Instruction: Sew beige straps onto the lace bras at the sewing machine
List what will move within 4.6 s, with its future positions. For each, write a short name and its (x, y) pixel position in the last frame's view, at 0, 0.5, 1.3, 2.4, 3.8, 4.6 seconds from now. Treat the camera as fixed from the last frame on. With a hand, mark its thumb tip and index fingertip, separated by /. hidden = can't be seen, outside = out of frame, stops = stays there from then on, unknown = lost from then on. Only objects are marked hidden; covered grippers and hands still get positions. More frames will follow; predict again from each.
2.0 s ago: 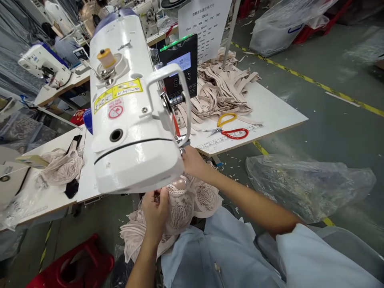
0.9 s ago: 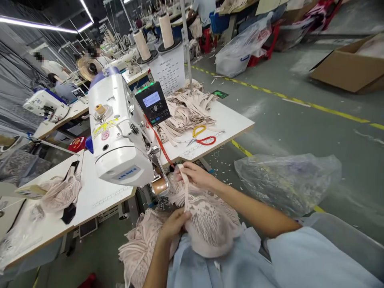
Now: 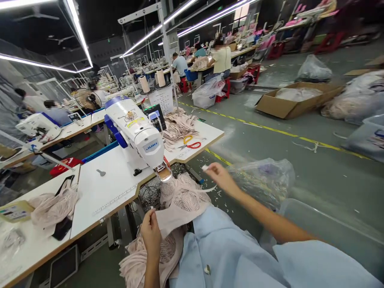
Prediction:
beige lace bra with straps: (185, 203) (187, 205) (196, 188) (182, 178) (179, 179) (177, 175)
left hand: (154, 213)/(154, 210) (177, 232)/(178, 228) (189, 202)/(190, 210) (180, 188)/(184, 189) (173, 184)/(176, 185) (176, 183)/(177, 183)
right hand: (207, 172)/(210, 171) (179, 234)/(177, 226) (193, 202)/(192, 204) (187, 193)/(188, 197) (179, 180)/(178, 184) (180, 182)/(182, 186)

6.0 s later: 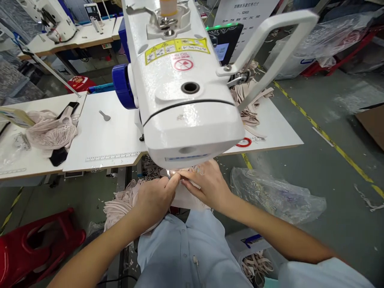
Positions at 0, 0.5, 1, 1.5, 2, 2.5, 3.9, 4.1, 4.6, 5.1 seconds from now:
beige lace bra with straps: (189, 192) (188, 191) (194, 186) (196, 187) (198, 187) (200, 185) (182, 207) (160, 225) (159, 215) (174, 204)
left hand: (167, 185)/(175, 176) (168, 185)/(178, 175) (173, 180)/(178, 175) (175, 180)/(180, 174) (174, 180)/(179, 173) (175, 181)/(179, 170) (167, 203)/(173, 203) (144, 213)/(151, 212) (141, 202)/(143, 201) (157, 198)/(161, 200)
right hand: (186, 177)/(179, 171) (190, 177)/(188, 163) unknown

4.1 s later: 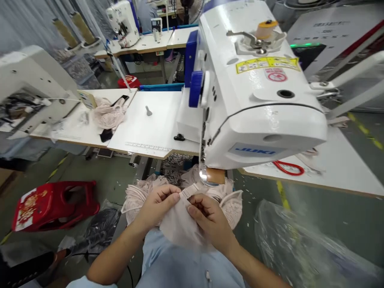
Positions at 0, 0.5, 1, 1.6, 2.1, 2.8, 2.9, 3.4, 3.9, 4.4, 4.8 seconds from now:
beige lace bra with straps: (191, 210) (183, 205) (199, 201) (212, 201) (224, 207) (221, 210) (221, 210) (211, 208) (211, 204) stops
scissors with red and yellow handles: (285, 167) (285, 167) (285, 167) (285, 167) (286, 156) (288, 169) (291, 179) (225, 221) (221, 218) (216, 217) (214, 215)
left hand: (179, 194)/(182, 197) (171, 187)/(171, 188) (185, 189)/(187, 193) (194, 189)/(192, 197) (194, 189)/(193, 194) (197, 189)/(194, 193) (198, 190)/(195, 193) (199, 190)/(201, 196) (198, 190)/(198, 199) (202, 189)/(201, 196) (199, 187)/(197, 195)
right hand: (188, 206)/(188, 211) (186, 188)/(187, 186) (194, 200)/(192, 193) (202, 194)/(196, 191) (292, 159)/(279, 146) (301, 178)/(285, 164) (298, 189)/(282, 175) (226, 230)/(222, 212) (224, 226)/(218, 210) (215, 224)/(212, 205) (214, 221)/(209, 204)

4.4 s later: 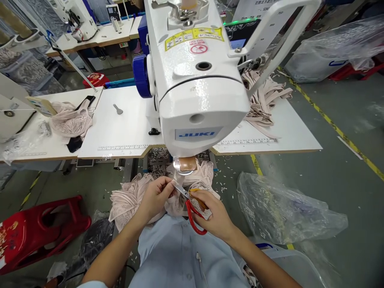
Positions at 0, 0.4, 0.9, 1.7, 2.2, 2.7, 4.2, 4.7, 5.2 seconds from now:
beige lace bra with straps: (187, 194) (186, 192) (190, 189) (191, 194) (190, 197) (204, 195) (200, 173) (201, 175) (188, 174)
scissors with red and yellow handles: (193, 205) (191, 203) (197, 205) (225, 183) (250, 127) (253, 132) stops
left hand: (175, 181)/(177, 188) (172, 180)/(173, 188) (176, 182)/(177, 189) (161, 177)/(162, 176) (163, 176)/(163, 178) (194, 185)/(190, 197) (183, 168)/(184, 163) (182, 169)/(184, 163) (172, 170)/(176, 167)
right hand: (195, 211)/(189, 194) (193, 208)/(187, 193) (198, 212)/(192, 194) (225, 184)/(223, 175) (242, 136)/(241, 130) (206, 183)/(190, 181) (190, 142)/(189, 144) (190, 144)/(188, 143) unknown

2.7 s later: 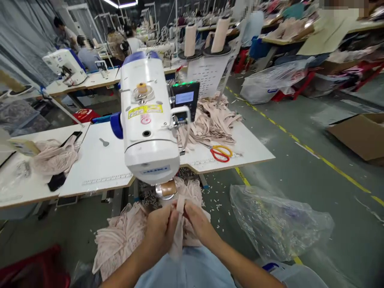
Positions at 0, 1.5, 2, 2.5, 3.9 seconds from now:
beige lace bra with straps: (185, 220) (181, 198) (182, 199) (170, 200) (177, 206)
left hand: (175, 212)/(173, 224) (166, 195)/(167, 190) (165, 196)/(167, 190) (156, 198)/(160, 195) (169, 217)/(166, 203)
right hand: (184, 207)/(173, 207) (170, 170)/(169, 171) (171, 171)/(168, 171) unknown

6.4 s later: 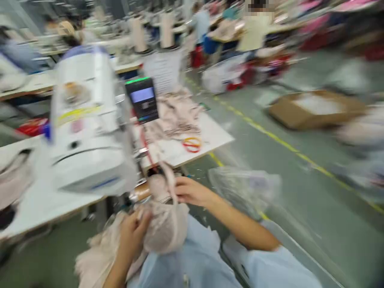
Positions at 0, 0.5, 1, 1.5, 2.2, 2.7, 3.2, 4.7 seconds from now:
beige lace bra with straps: (165, 220) (156, 235) (155, 229) (147, 224) (146, 226) (144, 220) (143, 217) (151, 210)
left hand: (149, 215)/(146, 232) (148, 228)/(142, 241) (149, 227)/(149, 214) (136, 209)/(141, 198) (136, 208)/(143, 198) (134, 201)/(143, 198) (134, 200)/(142, 199) (132, 210)/(137, 201)
right hand: (167, 189)/(165, 195) (147, 219)/(143, 223) (150, 199)/(147, 202) (139, 177)/(140, 177) (136, 178)/(141, 181) (135, 178)/(141, 181) (130, 179)/(135, 178) (137, 176)/(134, 177)

